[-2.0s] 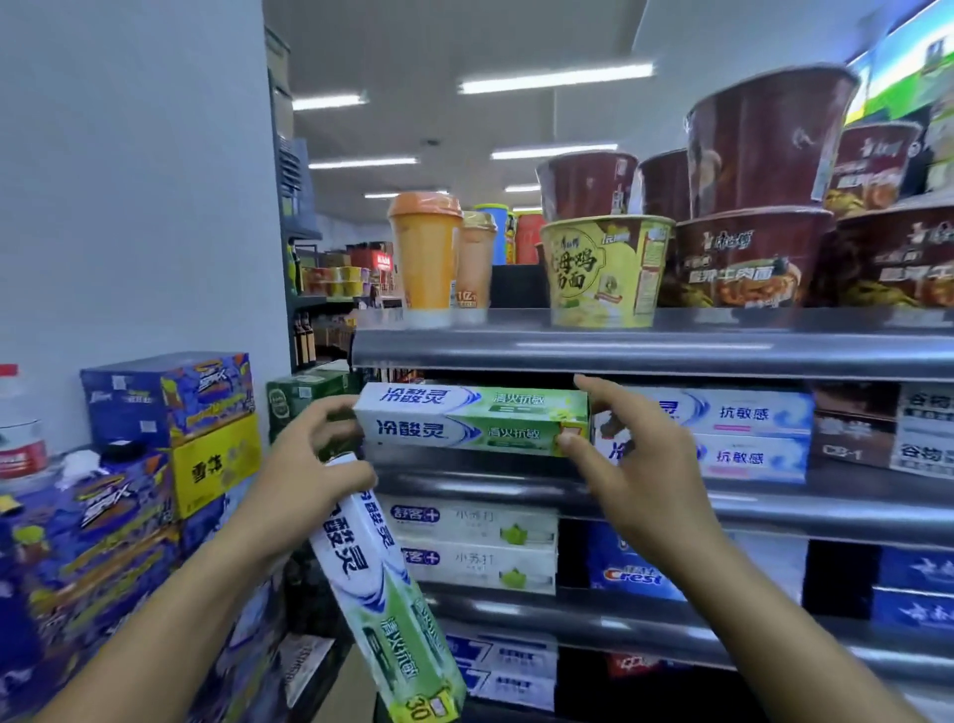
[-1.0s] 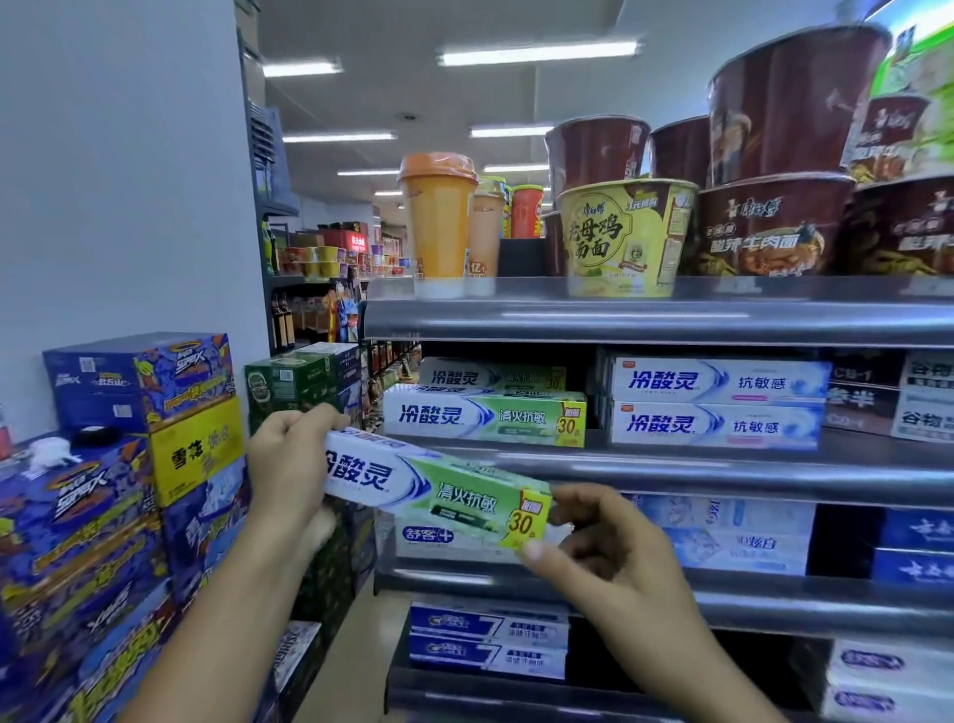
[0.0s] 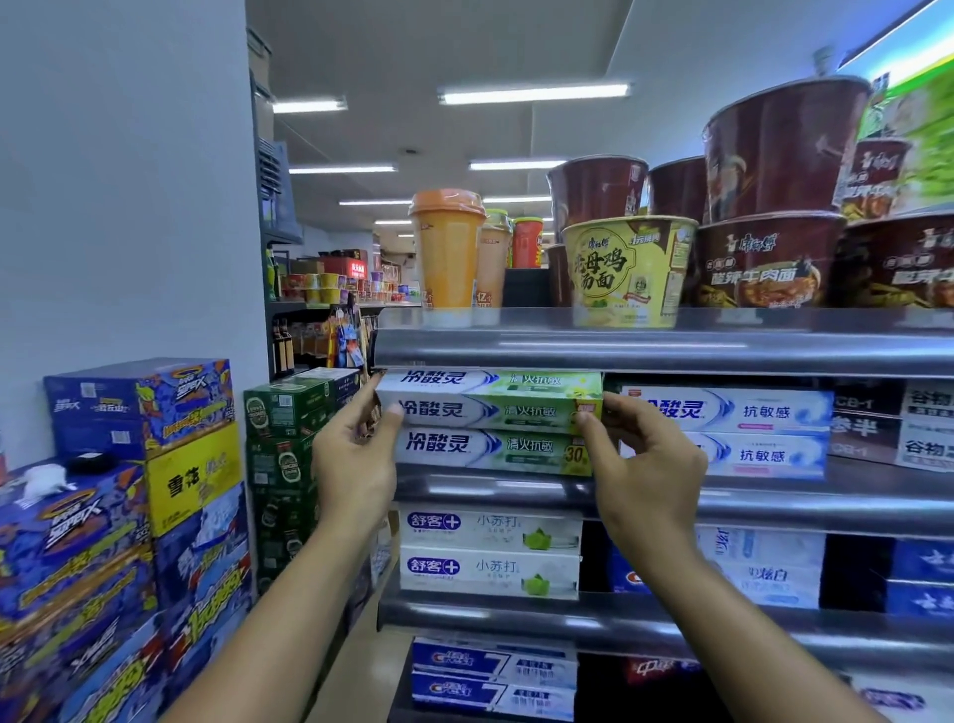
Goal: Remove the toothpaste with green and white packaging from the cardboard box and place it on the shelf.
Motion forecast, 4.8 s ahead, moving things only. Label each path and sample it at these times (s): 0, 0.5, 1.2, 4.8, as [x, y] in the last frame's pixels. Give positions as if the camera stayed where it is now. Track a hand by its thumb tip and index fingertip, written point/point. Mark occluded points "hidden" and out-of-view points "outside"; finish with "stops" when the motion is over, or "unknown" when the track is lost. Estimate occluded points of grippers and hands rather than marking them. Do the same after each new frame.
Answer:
left hand: [396, 403]/[379, 365] [412, 410]/[391, 404] [432, 538]/[424, 529] outside
right hand: [583, 415]/[593, 397] [579, 421]/[586, 430] [623, 516]/[622, 492] outside

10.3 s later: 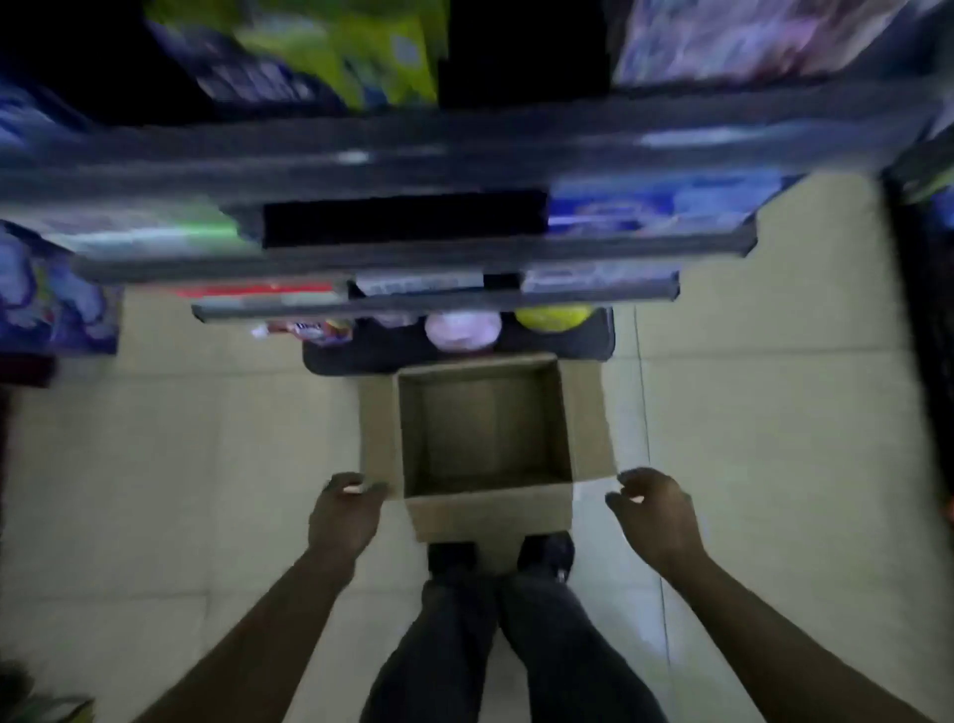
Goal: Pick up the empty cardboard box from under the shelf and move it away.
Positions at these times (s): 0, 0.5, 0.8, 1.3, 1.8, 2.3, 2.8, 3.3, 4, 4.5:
open cardboard box: [484, 435] [485, 431] [493, 466] [632, 598] outside outside outside outside outside outside
left hand: [387, 482]/[371, 478] [404, 495]/[409, 476] [396, 514]/[400, 510] [423, 637]/[403, 624] [868, 589]/[837, 560] outside outside outside outside outside
right hand: [609, 499]/[615, 484] [565, 471]/[566, 469] [578, 523]/[581, 534] outside outside outside outside outside outside outside

